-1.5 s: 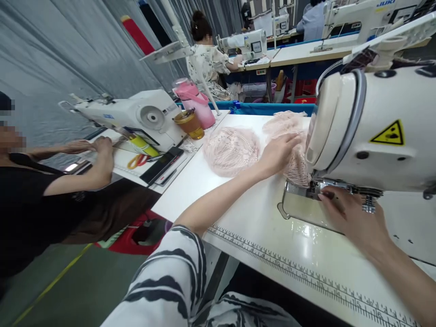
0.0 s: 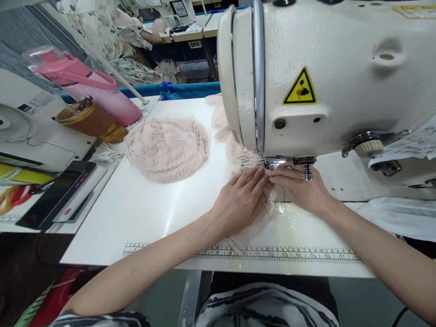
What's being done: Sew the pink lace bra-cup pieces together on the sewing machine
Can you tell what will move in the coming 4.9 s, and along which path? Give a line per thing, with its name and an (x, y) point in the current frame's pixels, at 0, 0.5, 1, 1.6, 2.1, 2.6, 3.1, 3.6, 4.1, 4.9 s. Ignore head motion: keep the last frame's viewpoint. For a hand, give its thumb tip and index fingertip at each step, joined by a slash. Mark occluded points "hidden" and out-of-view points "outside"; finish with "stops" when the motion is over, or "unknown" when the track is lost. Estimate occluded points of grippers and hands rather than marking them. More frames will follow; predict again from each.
pink lace bra-cup piece: (255, 209) (254, 206) (253, 205) (252, 188) (247, 179) (252, 176) (242, 175) stops
left hand: (265, 196)/(268, 176) (263, 191)/(267, 173) (263, 190)/(266, 172) (260, 230)/(259, 211) (225, 182)/(226, 188) (240, 184)/(245, 196) (259, 192)/(267, 177) (248, 190)/(266, 176) (251, 187)/(265, 173) (258, 190)/(263, 172)
right hand: (284, 176)/(269, 181) (279, 177)/(267, 180) (280, 179)/(268, 178) (289, 177)/(271, 180) (279, 193)/(268, 187) (271, 192)/(265, 188) (272, 189)/(263, 195) (272, 190)/(262, 194) (270, 187)/(262, 191) (276, 181)/(266, 184)

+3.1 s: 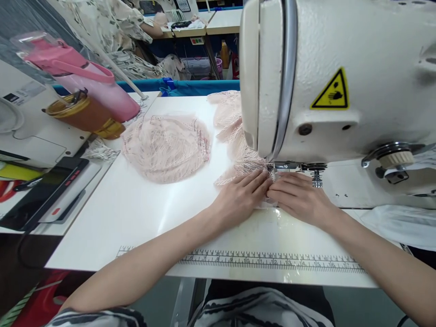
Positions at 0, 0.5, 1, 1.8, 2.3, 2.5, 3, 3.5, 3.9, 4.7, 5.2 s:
pink lace bra-cup piece: (245, 178) (245, 179) (245, 176) (245, 178) (248, 178) (248, 178) (248, 174) (247, 177) (245, 178) (228, 176) (223, 163)
left hand: (263, 196)/(271, 180) (251, 193)/(270, 179) (255, 190)/(269, 176) (261, 194)/(267, 175) (263, 194)/(270, 175) (263, 193)/(270, 175) (258, 194)/(268, 182) (260, 189)/(264, 168) (257, 187)/(261, 168) (253, 167)/(257, 165) (236, 162)/(241, 163)
right hand: (276, 193)/(267, 199) (277, 194)/(265, 198) (275, 191)/(266, 195) (280, 185)/(270, 188) (284, 181)/(276, 180) (283, 180)/(276, 181) (279, 186)/(267, 189) (276, 188)/(267, 190) (273, 192)/(263, 191) (281, 189)/(273, 198) unknown

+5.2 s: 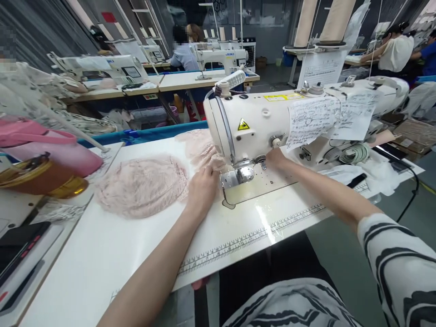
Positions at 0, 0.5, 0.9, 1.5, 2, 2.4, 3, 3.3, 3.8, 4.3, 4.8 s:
pink lace bra-cup piece: (206, 155) (206, 155) (206, 155) (206, 155) (206, 155) (209, 200) (211, 204) (204, 218) (194, 239) (204, 242) (203, 246)
pink lace bra-cup piece: (203, 182) (204, 191) (206, 193) (205, 194) (203, 193) (185, 235) (183, 258) (181, 271) (192, 305) (236, 300) (235, 290)
green thread snips: hidden hidden (239, 185) (233, 184) (234, 180) (228, 195) (230, 198) (222, 206) (220, 249) (228, 248) (233, 245)
left hand: (213, 177)/(217, 178) (220, 186)/(223, 184) (222, 192)/(223, 185) (223, 192)/(224, 186) (222, 194)/(224, 184) (211, 250)/(213, 226) (206, 289)/(215, 272) (172, 274)/(180, 279) (169, 316)/outside (224, 313)/(226, 291) (228, 288)/(234, 281)

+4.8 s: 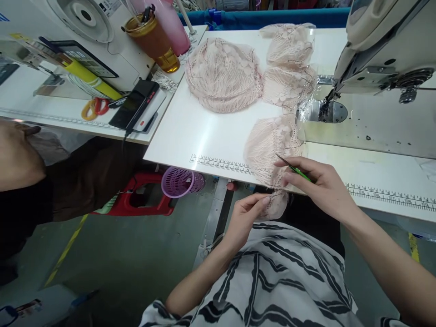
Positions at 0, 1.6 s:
pink lace bra-cup piece: (274, 148) (251, 89)
pink lace bra-cup piece: (272, 203) (212, 80)
green thread snips: (294, 169) (379, 174)
left hand: (268, 198)/(273, 198) (210, 49)/(206, 59)
right hand: (283, 174)/(275, 166) (364, 174)/(368, 159)

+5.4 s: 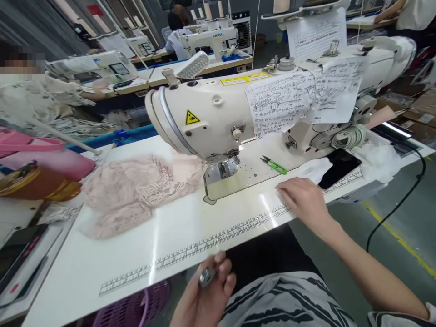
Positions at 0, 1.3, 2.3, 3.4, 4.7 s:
metal bobbin case: (206, 276) (266, 195) stops
black smartphone: (339, 168) (339, 168) (342, 178) (346, 196) (337, 186)
left hand: (213, 254)/(216, 254) (265, 193)/(262, 195) (349, 187)/(341, 159) (357, 216)/(343, 177) (342, 214)/(322, 173)
right hand: (282, 189)/(278, 191) (313, 177)/(308, 172) (372, 189)/(360, 186) (376, 190)/(351, 186) (354, 196)/(345, 176)

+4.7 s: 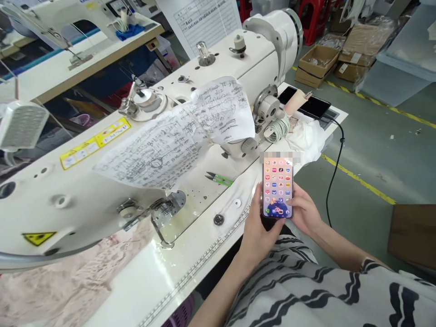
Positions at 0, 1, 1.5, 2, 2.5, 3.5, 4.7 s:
black smartphone: (278, 185) (277, 194) (278, 194) (277, 194) stops
left hand: (281, 218)/(259, 185) (279, 225)/(257, 189) (276, 226)/(259, 189) stops
right hand: (286, 201)/(279, 179) (286, 191)/(278, 181) (287, 187)/(280, 179) (290, 183)/(279, 180) (291, 180)/(278, 176) (288, 182)/(277, 181) (286, 182)/(276, 180)

